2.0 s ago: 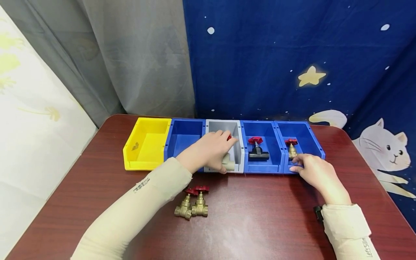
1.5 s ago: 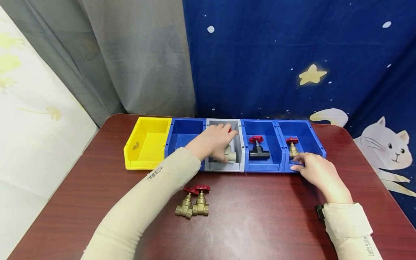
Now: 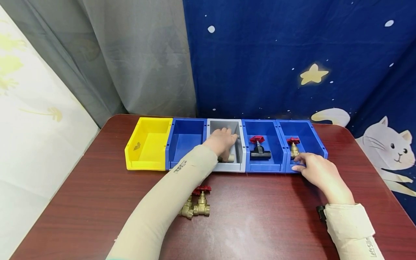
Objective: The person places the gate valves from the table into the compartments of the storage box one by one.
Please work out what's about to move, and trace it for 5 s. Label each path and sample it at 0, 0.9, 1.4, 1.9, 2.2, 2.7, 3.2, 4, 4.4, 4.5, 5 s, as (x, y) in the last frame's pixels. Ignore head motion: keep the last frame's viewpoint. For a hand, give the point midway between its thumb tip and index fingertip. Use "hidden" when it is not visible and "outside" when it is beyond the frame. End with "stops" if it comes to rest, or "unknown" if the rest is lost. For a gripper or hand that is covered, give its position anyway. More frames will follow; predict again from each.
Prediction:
left hand: (227, 147) (231, 144) (235, 146) (227, 157) (215, 167) (202, 187) (193, 196) (189, 199) (191, 201) stops

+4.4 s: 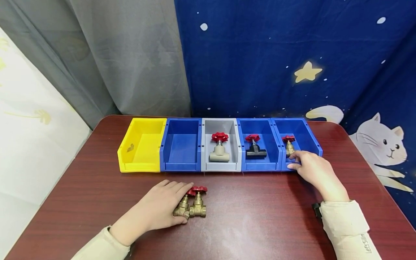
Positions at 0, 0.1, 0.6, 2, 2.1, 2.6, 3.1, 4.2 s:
brass gate valve with red handwheel: (184, 205) (184, 205) (185, 206) (181, 205) (180, 203) (177, 199) (178, 187) (185, 164)
left hand: (186, 203) (186, 203) (187, 204) (183, 201) (182, 200) (179, 197) (181, 186) (188, 162)

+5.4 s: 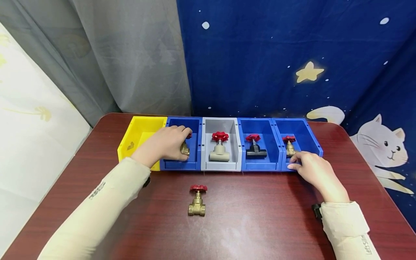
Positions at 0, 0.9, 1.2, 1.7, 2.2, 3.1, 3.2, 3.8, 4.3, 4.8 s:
left hand: (186, 145) (190, 147) (190, 147) (190, 147) (190, 147) (191, 146) (191, 147) (187, 154) (188, 169) (192, 180)

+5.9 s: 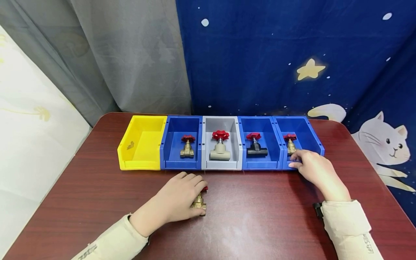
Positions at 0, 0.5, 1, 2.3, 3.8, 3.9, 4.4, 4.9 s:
brass gate valve with red handwheel: (199, 201) (200, 204) (199, 205) (195, 212) (156, 204) (154, 202) (140, 187) (136, 175)
left hand: (202, 199) (203, 202) (202, 203) (197, 207) (159, 200) (156, 197) (144, 184) (139, 172)

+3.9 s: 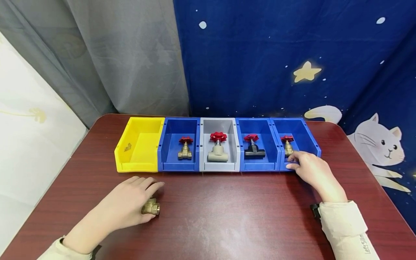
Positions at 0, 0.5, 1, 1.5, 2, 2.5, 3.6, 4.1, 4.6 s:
brass gate valve with red handwheel: (151, 204) (138, 189) (133, 177) (134, 162) (136, 152) (139, 145) (147, 148) (148, 149) hidden
left hand: (154, 200) (141, 186) (136, 174) (137, 160) (138, 151) (141, 145) (147, 148) (147, 150) unknown

